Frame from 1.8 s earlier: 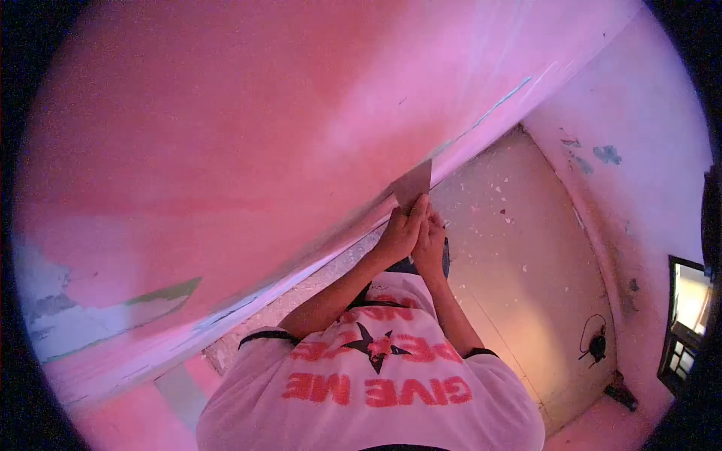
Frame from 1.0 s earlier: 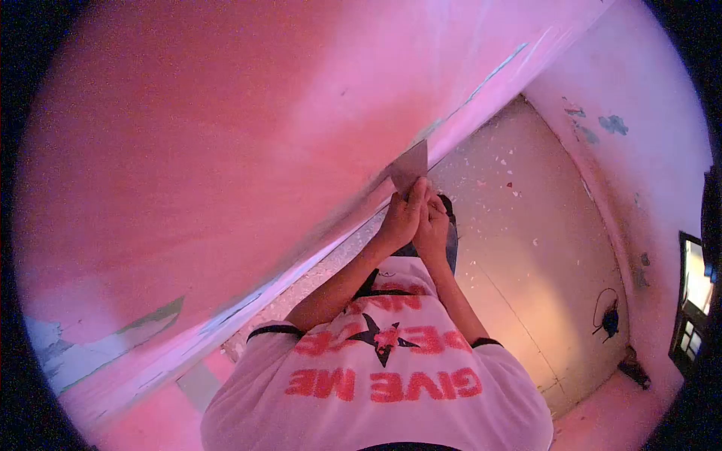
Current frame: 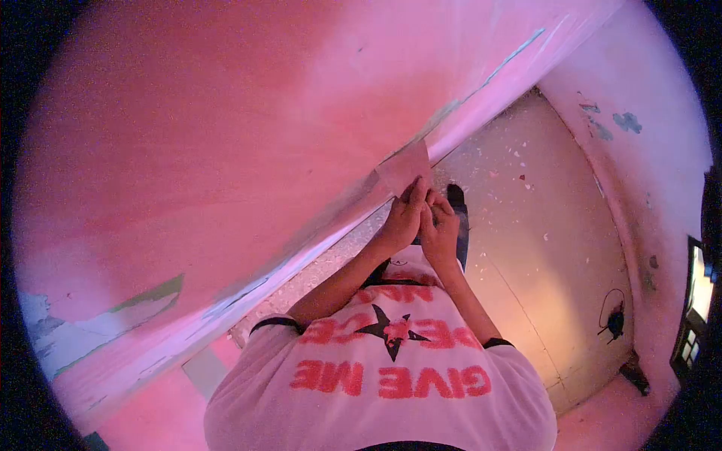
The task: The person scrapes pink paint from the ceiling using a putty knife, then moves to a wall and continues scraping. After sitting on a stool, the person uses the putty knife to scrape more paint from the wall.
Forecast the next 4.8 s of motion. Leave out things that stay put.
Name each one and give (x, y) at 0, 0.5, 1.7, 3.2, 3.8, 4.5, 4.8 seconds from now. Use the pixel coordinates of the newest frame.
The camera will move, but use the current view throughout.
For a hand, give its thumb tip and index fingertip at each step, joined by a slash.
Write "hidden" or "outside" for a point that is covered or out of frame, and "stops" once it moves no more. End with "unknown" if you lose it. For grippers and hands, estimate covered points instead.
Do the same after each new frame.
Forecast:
metal putty knife: (408, 173) (409, 143) (345, 213) (347, 204) (505, 260) (527, 313) (506, 288)
left hand: (419, 181)/(425, 201) (423, 156)/(427, 178) (344, 226)/(375, 224) (354, 212)/(372, 212) (168, 363)/(94, 381) (434, 300)/(423, 282) (406, 325)/(397, 319)
right hand: (419, 206)/(422, 196) (418, 177)/(418, 163) (359, 261)/(377, 228) (362, 251)/(358, 241) (504, 264)/(506, 268) (525, 317)/(520, 320) (510, 297)/(504, 299)

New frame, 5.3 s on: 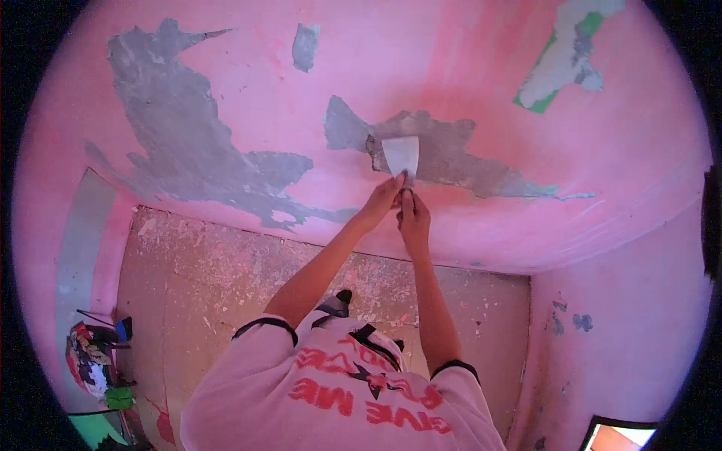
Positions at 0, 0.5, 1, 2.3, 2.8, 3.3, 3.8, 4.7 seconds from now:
metal putty knife: (403, 162) (393, 124) (393, 149) (395, 150) (398, 150) (411, 374) (434, 405) outside
left hand: (399, 179)/(410, 185) (386, 130)/(400, 145) (389, 151)/(399, 173) (392, 153)/(403, 174) (394, 160)/(405, 182) (414, 191)/(422, 165) (424, 306)/(436, 294) (509, 438)/(509, 431)
right hand: (409, 193)/(401, 196) (398, 154)/(393, 159) (394, 176)/(390, 181) (398, 181)/(391, 190) (399, 182)/(389, 194) (408, 371)/(404, 378) (428, 410)/(420, 409) outside

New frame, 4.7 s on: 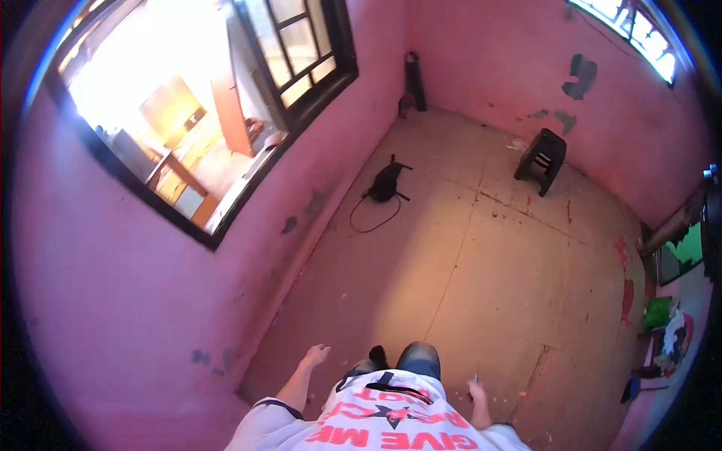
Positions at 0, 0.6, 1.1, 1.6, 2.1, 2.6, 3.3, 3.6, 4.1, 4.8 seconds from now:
metal putty knife: (476, 379) (499, 240) (525, 143) (527, 225) (571, 145) (577, 79) (579, 61) stops
left hand: (329, 346)/(323, 344) (388, 252)/(384, 253) (471, 129)/(465, 126) (470, 123)/(469, 122) (503, 115)/(500, 116) (511, 95)/(508, 95) (573, 62)/(575, 68) (579, 65)/(581, 69) stops
right hand: (466, 383)/(466, 389) (494, 246)/(498, 253) (523, 151)/(527, 152) (525, 230)/(526, 235) (571, 145)/(571, 152) (575, 81)/(573, 84) (576, 60)/(579, 61) stops

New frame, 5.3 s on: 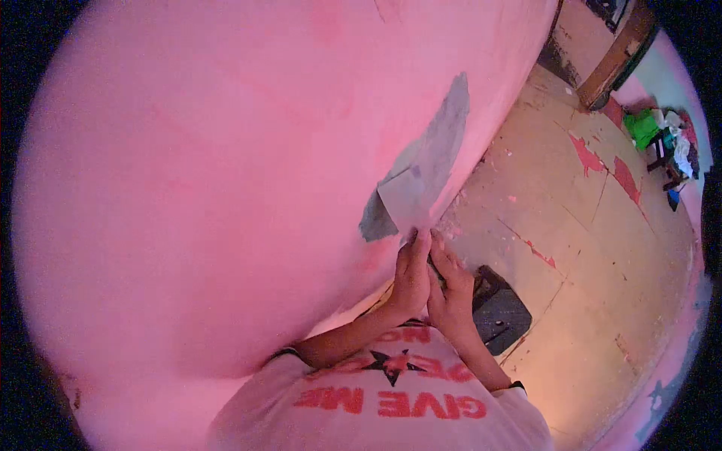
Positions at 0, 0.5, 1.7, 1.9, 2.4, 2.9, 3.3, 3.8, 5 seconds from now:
metal putty knife: (408, 207) (409, 203) (417, 181) (415, 189) (417, 193) (421, 188) (413, 192) (417, 178) (422, 169)
left hand: (420, 227)/(440, 246) (423, 227)/(442, 231) (429, 220)/(441, 218) (428, 212)/(444, 229) (432, 211)/(449, 229) (435, 209)/(453, 232) (433, 211)/(449, 228) (432, 199)/(445, 214) (438, 192)/(449, 209)
right hand: (428, 270)/(430, 237) (433, 267)/(434, 233) (427, 253)/(430, 217) (430, 253)/(433, 217) (437, 257)/(441, 220) (442, 257)/(447, 220) (438, 255)/(440, 223) (431, 243)/(433, 211) (442, 236)/(444, 202)

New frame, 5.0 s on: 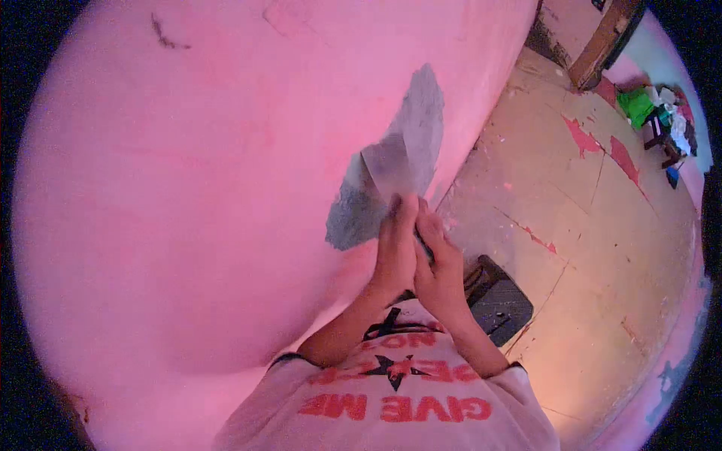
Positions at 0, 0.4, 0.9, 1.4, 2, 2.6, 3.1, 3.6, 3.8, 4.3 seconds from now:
metal putty knife: (391, 174) (394, 159) (401, 169) (402, 161) (392, 180) (389, 157) (393, 172) (392, 180) (398, 168) (395, 168)
left hand: (409, 198)/(424, 215) (408, 189)/(426, 204) (416, 200)/(435, 220) (417, 188)/(434, 209) (415, 198)/(432, 220) (407, 188)/(424, 212) (416, 183)/(429, 202) (417, 194)/(436, 221) (420, 186)/(438, 208) (428, 185)/(438, 204)
right hand: (418, 243)/(418, 207) (421, 230)/(422, 193) (426, 242)/(426, 209) (428, 237)/(428, 202) (424, 251)/(424, 210) (412, 250)/(415, 209) (421, 239)/(423, 201) (423, 250)/(424, 207) (430, 240)/(430, 199) (431, 240)/(431, 200)

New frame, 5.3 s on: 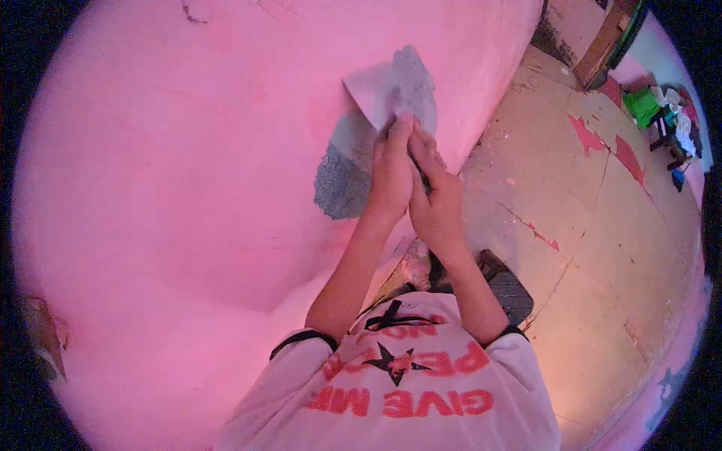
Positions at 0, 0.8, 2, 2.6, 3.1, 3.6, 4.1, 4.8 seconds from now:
metal putty knife: (380, 99) (401, 116) (408, 104) (394, 179) (374, 161) (378, 149) stops
left hand: (404, 119)/(421, 143) (423, 119)/(437, 140) (429, 107)/(445, 126) (404, 180)/(425, 182) (382, 163)/(413, 179) (386, 146)/(412, 165) (386, 145)/(409, 167) (389, 146)/(411, 176)
right hand: (412, 172)/(410, 136) (433, 170)/(430, 140) (444, 159)/(439, 127) (435, 220)/(423, 227) (412, 210)/(399, 201) (413, 190)/(405, 176) (415, 202)/(413, 218) (413, 208)/(405, 224)

